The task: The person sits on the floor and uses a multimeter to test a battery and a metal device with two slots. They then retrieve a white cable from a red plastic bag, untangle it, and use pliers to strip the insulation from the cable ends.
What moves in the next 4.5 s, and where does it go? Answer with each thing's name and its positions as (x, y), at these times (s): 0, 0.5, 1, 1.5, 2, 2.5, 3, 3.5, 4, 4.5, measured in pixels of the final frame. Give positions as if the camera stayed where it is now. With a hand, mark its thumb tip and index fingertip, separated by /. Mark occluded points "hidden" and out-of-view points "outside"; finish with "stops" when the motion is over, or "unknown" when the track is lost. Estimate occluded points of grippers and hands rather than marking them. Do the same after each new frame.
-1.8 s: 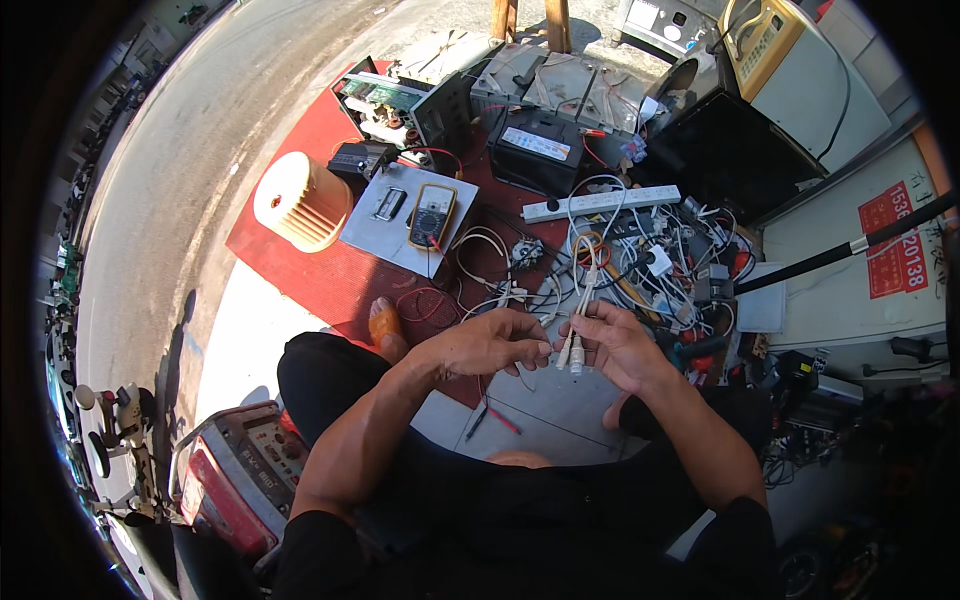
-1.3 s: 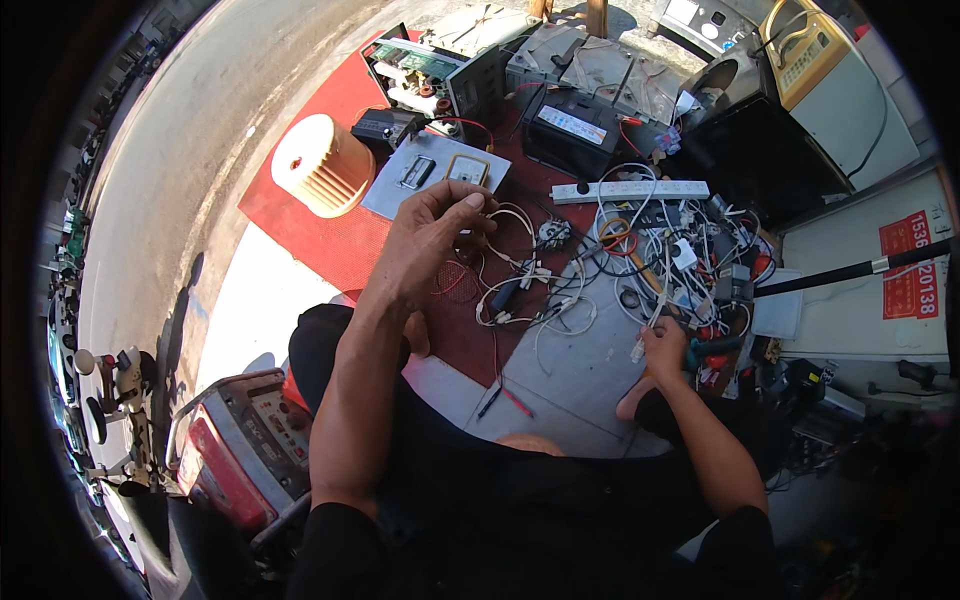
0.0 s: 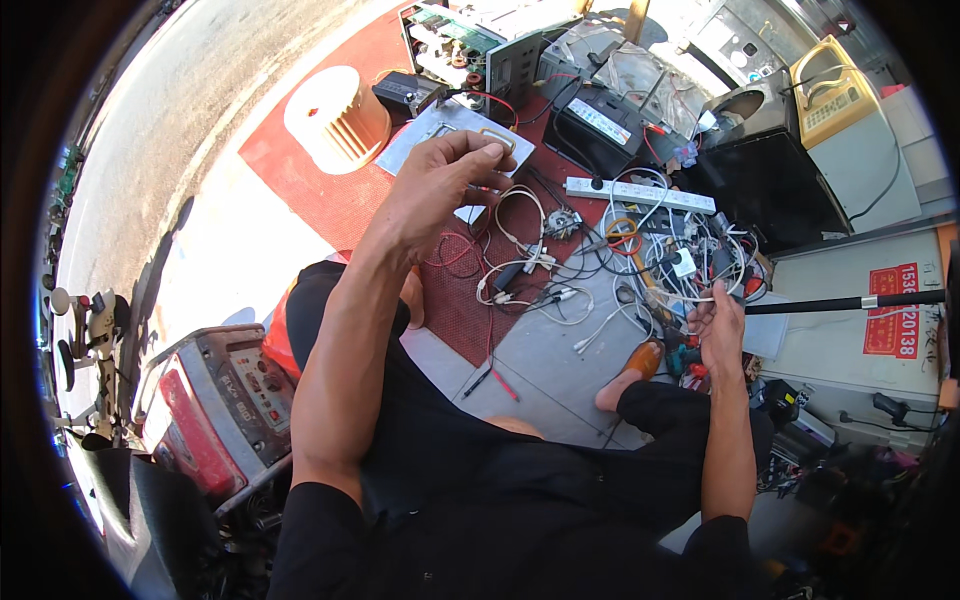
white cable with split connector ends: (645, 304) (608, 319) (582, 334) stops
white cable with bulky connectors: (564, 300) (564, 300) (554, 296) (658, 274) (774, 290) (763, 263) (798, 281) (818, 317) (800, 298) (770, 300)
short white cable with two connectors: (498, 274) (498, 274) (498, 274) (498, 274) (498, 274) (476, 284) (560, 344) (551, 346) (511, 279) (520, 280)
black power adapter with cord: (507, 277) (507, 277) (507, 277) (560, 280) (660, 307) (674, 267) (702, 288) (705, 310) (689, 311) (665, 306)
left hand: (500, 146)/(507, 155) (504, 145)/(513, 154) (487, 149)/(496, 161) (528, 162)/(535, 171) (506, 281)/(495, 270) (494, 316)/(490, 302) (572, 348)/(568, 348) (558, 329)/(564, 325) (510, 257)/(512, 253) (513, 254)/(518, 249)
right hand: (723, 281)/(705, 296) (640, 317)/(647, 315) (571, 311)/(575, 294) (683, 274)/(680, 257) (776, 282)/(778, 270) (781, 299)/(780, 288) (781, 288)/(778, 279) (775, 280)/(772, 269) (775, 273)/(771, 259) (743, 280)/(739, 263)

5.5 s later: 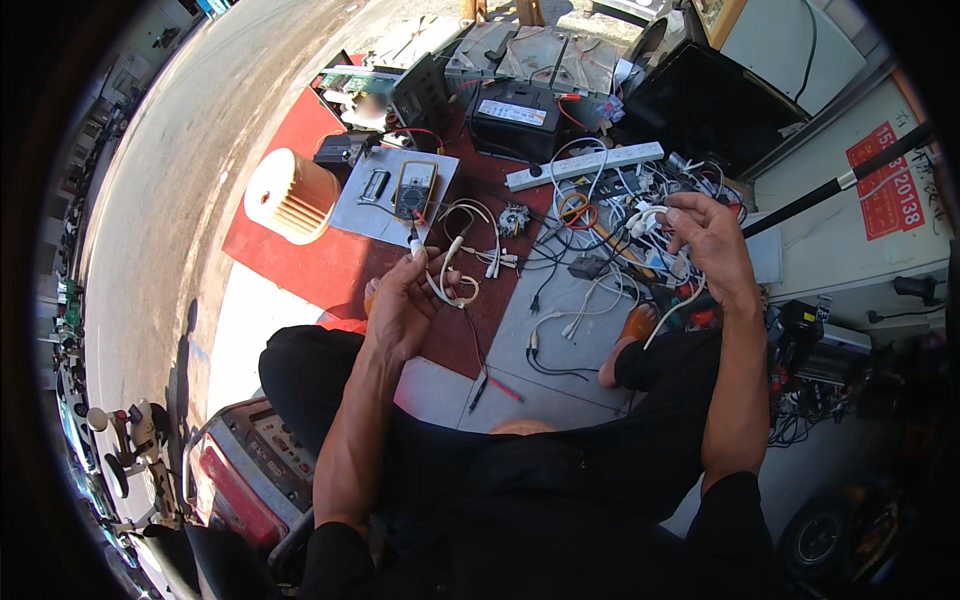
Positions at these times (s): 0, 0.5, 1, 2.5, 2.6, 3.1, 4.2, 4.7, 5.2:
white cable with bulky connectors: (654, 219) (552, 287) (605, 323) (581, 314) (579, 308) (564, 300) (579, 255) (563, 260) (547, 266)
short white cable with two connectors: (446, 279) (439, 278) (423, 273) (449, 279) (452, 287) (493, 325) (510, 284) (523, 284) (527, 302)
black power adapter with cord: (588, 267) (541, 304) (515, 328) stops
left hand: (415, 249)/(438, 251) (408, 245)/(431, 245) (393, 244)/(417, 245) (426, 253)/(443, 257) (436, 262)/(447, 267) (493, 310)/(494, 313) (500, 292)/(508, 266) (498, 289)/(507, 251) (483, 281)/(498, 253)
right hand: (671, 211)/(663, 201) (567, 286)/(552, 272) (605, 317)/(604, 310) (590, 287)/(589, 291) (589, 283)/(586, 289) (556, 283)/(557, 289) (594, 266)/(603, 238) (562, 263)/(549, 271) (612, 228)/(590, 228)

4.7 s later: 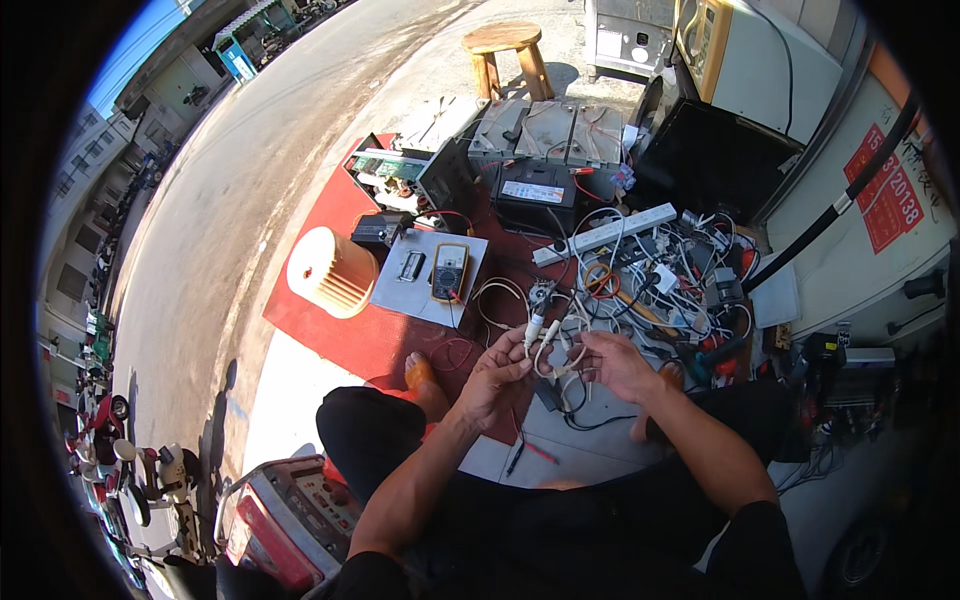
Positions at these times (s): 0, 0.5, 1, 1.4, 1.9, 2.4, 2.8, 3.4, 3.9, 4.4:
scissors with orange and yellow handles: (602, 279) (602, 279) (602, 279) (602, 279) (602, 279) (602, 279) (597, 278) (625, 305) (562, 363) (564, 358)
short white cable with two connectors: (550, 355) (555, 371) (561, 376) (544, 359) (513, 353) (503, 331) (475, 322) (489, 300) (506, 327) (534, 315)
left hand: (528, 361)/(535, 327) (515, 355)/(527, 329) (521, 355)/(528, 335) (552, 374)/(557, 354) (515, 334)/(522, 336) (502, 321)/(510, 312) (472, 325)/(470, 323) (492, 309)/(498, 304) (514, 327)/(522, 318) (524, 333)/(527, 314)
right hand: (586, 334)/(575, 342) (627, 298)/(608, 300) (632, 297)/(613, 297) (550, 378)/(551, 378) (565, 393)/(570, 379) (618, 369)/(614, 363) (603, 298)/(600, 290) (626, 317)/(643, 305) (552, 375)/(576, 332) (557, 362)/(575, 326)

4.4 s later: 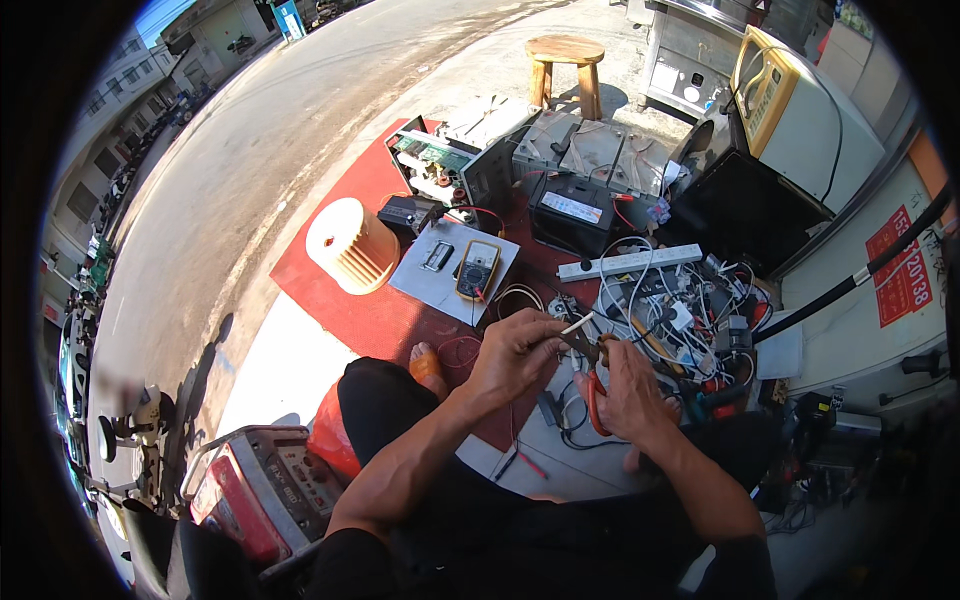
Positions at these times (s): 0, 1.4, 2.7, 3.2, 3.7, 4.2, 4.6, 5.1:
scissors with orange and yellow handles: (593, 375) (589, 400) (585, 405) (587, 409) (607, 372) (611, 339) (706, 312) (654, 329)
short white cable with two connectors: (571, 328) (575, 363) (568, 365) (560, 352) (564, 325) (579, 355) (577, 372) (577, 367)
left hand: (558, 344)/(565, 327) (565, 377)/(566, 369) (574, 364)/(566, 375) (585, 375)/(562, 364) (588, 355)/(568, 358) (579, 377)/(572, 370) (575, 372)/(569, 380) (576, 369)/(576, 374)
right hand: (581, 378)/(604, 346) (577, 392)/(598, 376) (577, 397)/(588, 384) (574, 408)/(575, 402) (606, 365)/(592, 361) (586, 355)/(591, 344) (695, 290)/(695, 294) (625, 340)/(630, 325)

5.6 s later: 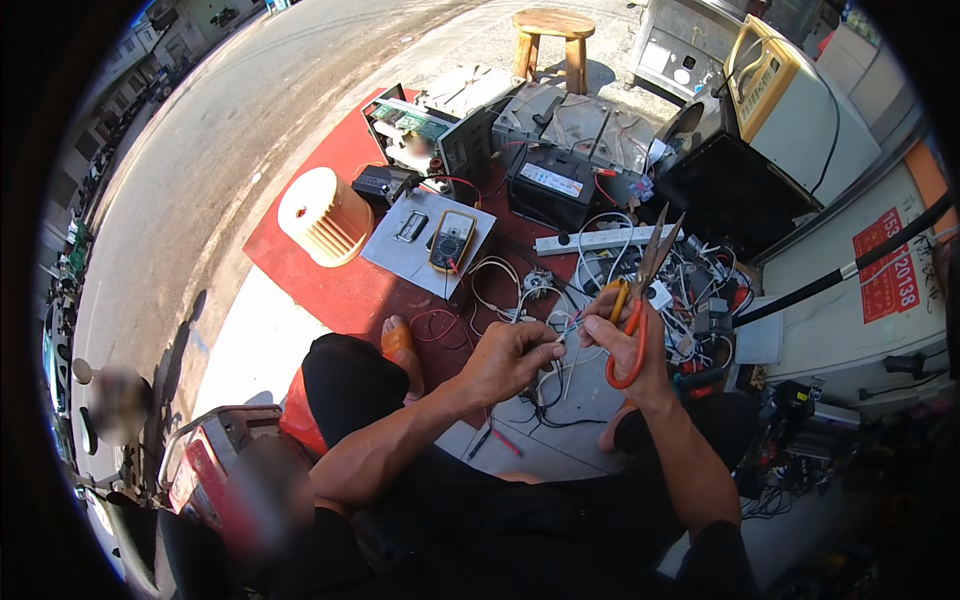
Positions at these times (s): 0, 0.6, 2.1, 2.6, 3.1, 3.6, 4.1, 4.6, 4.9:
scissors with orange and yellow handles: (631, 307) (628, 312) (634, 310) (639, 308) (626, 314) (645, 307) (590, 341) (655, 316) (633, 326)
short white cable with two connectors: (558, 342) (552, 333) (543, 343) (537, 341) (544, 336) (529, 337) (534, 351) (579, 360) (577, 366)
left hand: (561, 351)/(557, 350) (561, 337)/(558, 333) (553, 325)/(560, 318) (540, 312)/(549, 302) (542, 319)/(553, 312) (535, 314)/(545, 308) (532, 311)/(540, 308) (549, 355)/(542, 368) (551, 343)/(550, 340)
right hand: (594, 321)/(599, 302) (590, 325)/(604, 307) (599, 322)/(605, 309) (603, 321)/(606, 309) (597, 328)/(597, 315) (615, 315)/(614, 305) (566, 362)/(562, 340) (622, 324)/(614, 310) (608, 349)/(598, 334)

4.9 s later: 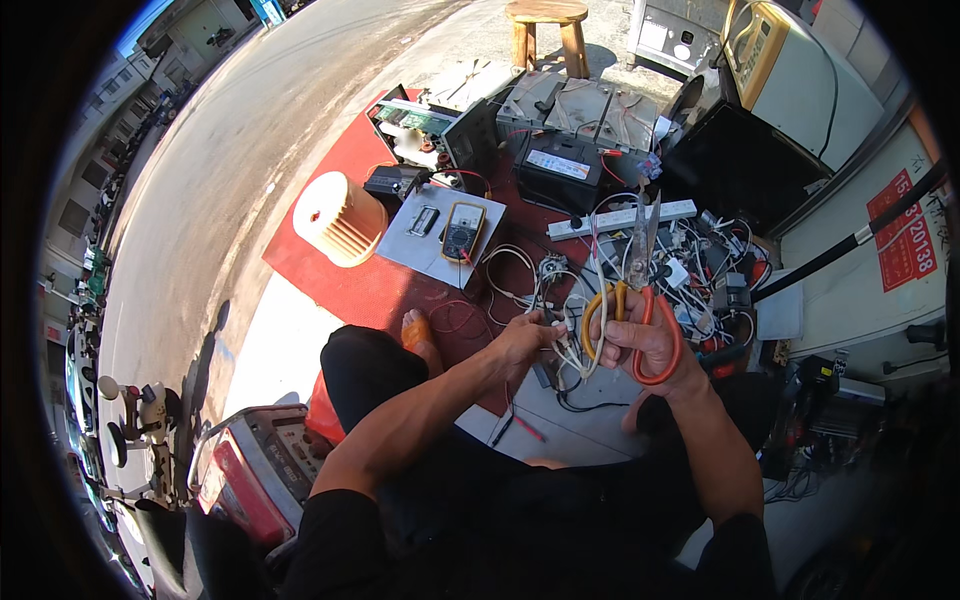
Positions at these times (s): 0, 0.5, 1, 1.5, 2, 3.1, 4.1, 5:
scissors with orange and yellow handles: (638, 300) (652, 293) (626, 304) (602, 310) (595, 318) (691, 302) (643, 301) (586, 327)
white cable with bulky connectors: hidden hidden hidden hidden hidden (575, 327) (543, 267) (550, 278)
short white cable with two connectors: (594, 348) (605, 354) (591, 340) (572, 340) (575, 348) (504, 309) hidden hidden
left hand: (564, 325)/(564, 322) (554, 307)/(561, 285) (560, 305)/(562, 279) (541, 289)/(542, 279) (540, 288)/(547, 284) (565, 375)/(561, 365) (536, 275)/(552, 273) (552, 285)/(550, 277)
right hand: (613, 324)/(603, 310) (626, 311)/(619, 301) (598, 331)/(593, 314) (575, 341)/(577, 325) (568, 344)/(567, 335) (674, 285)/(676, 285) (619, 297)/(633, 292) (562, 325)/(576, 324)

